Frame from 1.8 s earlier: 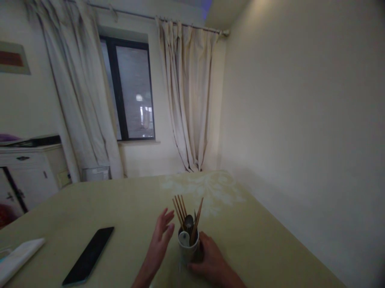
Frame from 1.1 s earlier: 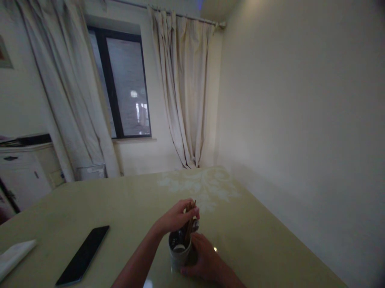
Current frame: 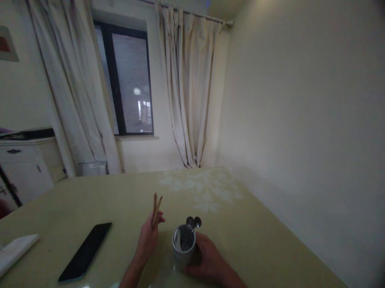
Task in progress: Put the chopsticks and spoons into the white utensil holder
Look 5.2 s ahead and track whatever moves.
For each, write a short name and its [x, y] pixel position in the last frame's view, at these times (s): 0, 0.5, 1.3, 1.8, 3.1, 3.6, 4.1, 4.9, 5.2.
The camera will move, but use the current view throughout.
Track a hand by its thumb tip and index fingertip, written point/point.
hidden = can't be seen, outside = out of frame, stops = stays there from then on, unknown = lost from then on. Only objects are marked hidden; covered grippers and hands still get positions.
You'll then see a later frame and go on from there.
bunch of wooden chopsticks: [155, 213] [158, 224] [155, 224] [160, 229] stops
long metal spoon: [194, 230] [194, 230] [194, 230] [194, 230] [196, 226] [194, 203] [191, 205] [181, 213] [176, 213]
left hand: [157, 214]/[161, 213] [162, 225]/[159, 213] [162, 222]/[159, 214] [162, 227]/[163, 218] [163, 230]/[166, 220] [161, 232]/[167, 221] [144, 233]/[145, 224] [159, 226]/[164, 215] [154, 230]/[165, 219]

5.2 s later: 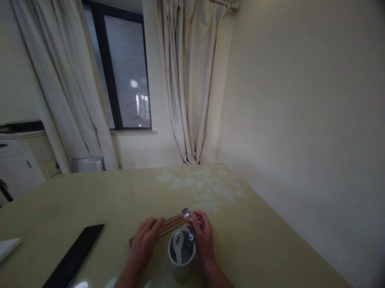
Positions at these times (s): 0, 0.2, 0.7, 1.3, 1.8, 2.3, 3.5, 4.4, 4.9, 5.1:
long metal spoon: [174, 218] [154, 214] [158, 220] [162, 223] stops
long metal spoon: [191, 239] [191, 239] [194, 237] [185, 215] [175, 226] [152, 222] [155, 227] stops
white ceramic soup spoon: [178, 246] [178, 246] [178, 246] [178, 246] [178, 246] [178, 246] [192, 219] [145, 217] [147, 221] [145, 223]
left hand: [151, 231]/[163, 220] [138, 227]/[148, 219] [140, 227]/[148, 224] [153, 228]/[155, 218] [159, 233]/[169, 223] [143, 225]/[148, 225] unknown
right hand: [195, 214]/[192, 214] [204, 221]/[192, 222] [199, 225]/[196, 229] [194, 213]/[193, 215] [185, 219]/[183, 221] [184, 231]/[182, 224] [203, 212]/[206, 215] [187, 222]/[188, 223] [188, 220]/[190, 219] [190, 218]/[192, 217]

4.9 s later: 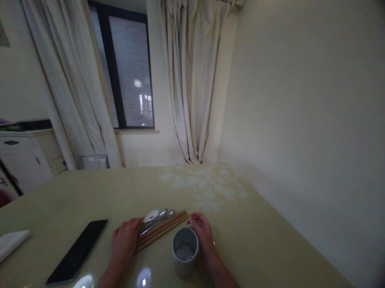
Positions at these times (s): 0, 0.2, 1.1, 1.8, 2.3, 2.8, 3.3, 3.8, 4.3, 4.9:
wooden chopstick: hidden hidden hidden [186, 221] [201, 214] [209, 225] [189, 238] stops
wooden chopstick: hidden hidden hidden hidden hidden hidden hidden [174, 220] [193, 214] [199, 221]
left hand: [137, 224]/[143, 220] [139, 223]/[146, 217] [166, 232]/[167, 234] [174, 234]/[181, 227] [159, 222]/[164, 216] [160, 228]/[163, 228] [160, 229]/[162, 231] [167, 226]/[167, 229] [164, 221]/[167, 221] [161, 230]/[162, 233]
right hand: [189, 218]/[191, 217] [191, 216]/[193, 215] [192, 214]/[192, 219] [182, 222]/[179, 221] [207, 205]/[205, 205] [209, 208]/[207, 200] [199, 213]/[193, 216] [187, 216]/[187, 220] [206, 204]/[204, 205] [202, 210]/[198, 210]

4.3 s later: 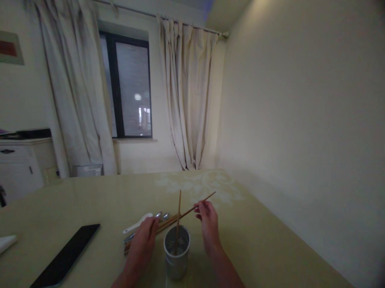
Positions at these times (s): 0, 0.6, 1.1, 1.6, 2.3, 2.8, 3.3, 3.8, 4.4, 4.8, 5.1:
wooden chopstick: [186, 213] [191, 216] [180, 221] [180, 221] [180, 221] [180, 221] [180, 221] [180, 221] hidden hidden hidden
wooden chopstick: hidden hidden [172, 224] [220, 199] [191, 218] [182, 222] [182, 222] [182, 222] hidden hidden hidden
wooden chopstick: hidden hidden hidden hidden hidden [173, 223] [216, 201] [195, 213] [178, 221] hidden hidden
left hand: [158, 222]/[161, 224] [154, 234]/[156, 238] [166, 229]/[168, 232] [150, 228]/[153, 229] [154, 233]/[155, 235] [165, 231]/[168, 233] [153, 225]/[155, 227] [151, 230]/[153, 233] [154, 231]/[154, 235] stops
right hand: [200, 202]/[198, 205] [194, 205]/[191, 207] [181, 215]/[180, 221] [229, 196]/[228, 192] [194, 206]/[192, 199] [183, 214]/[181, 219] [222, 196]/[219, 198] [198, 204]/[196, 206] [183, 212]/[182, 214] [179, 218]/[181, 220] [175, 220]/[180, 220]

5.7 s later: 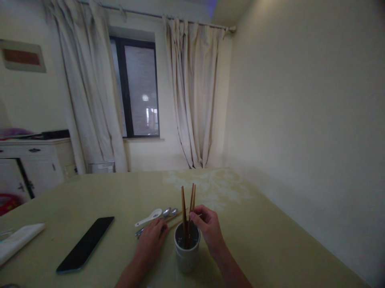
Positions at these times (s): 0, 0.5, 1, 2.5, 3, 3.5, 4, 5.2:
wooden chopstick: hidden [180, 213] [222, 200] [193, 216] [193, 216] [193, 216] [193, 216] hidden
wooden chopstick: hidden hidden hidden hidden [171, 220] [202, 206] [207, 212] [186, 219]
left hand: [166, 227]/[167, 232] [171, 222]/[173, 223] [175, 215]/[179, 211] [170, 212]/[181, 215] [165, 223]/[167, 226] [172, 220]/[177, 221] [162, 223]/[164, 224] [178, 222]/[184, 221]
right hand: [189, 212]/[190, 214] [192, 208]/[190, 217] [228, 195]/[225, 193] [191, 212]/[188, 218] [200, 205]/[193, 217] [206, 201]/[204, 204] [210, 201]/[207, 197] [197, 204]/[194, 209]

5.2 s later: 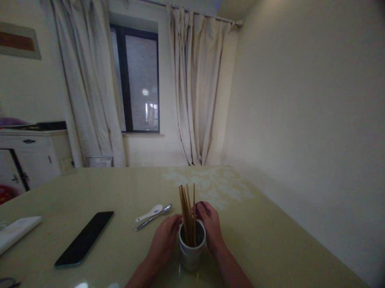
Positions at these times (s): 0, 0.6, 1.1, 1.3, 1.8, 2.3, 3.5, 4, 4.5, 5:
white utensil holder: [192, 247] [192, 247] [192, 247] [192, 247] [192, 247] [192, 247] [192, 247] [192, 247] [191, 241] [191, 235]
long metal spoon: [155, 217] [165, 218] [183, 215] [193, 213] [222, 208] [189, 225] stops
white ceramic soup spoon: [150, 213] [150, 213] [150, 213] [150, 213] [150, 213] [150, 213] hidden hidden [233, 199] [193, 227]
left hand: [180, 219]/[185, 218] [160, 218]/[161, 221] [182, 224]/[184, 224] [181, 225]/[186, 224] unknown
right hand: [199, 202]/[196, 206] [221, 196]/[217, 196] [189, 212]/[188, 217] [191, 209]/[191, 214] [235, 194]/[230, 197] [210, 199]/[204, 207] unknown

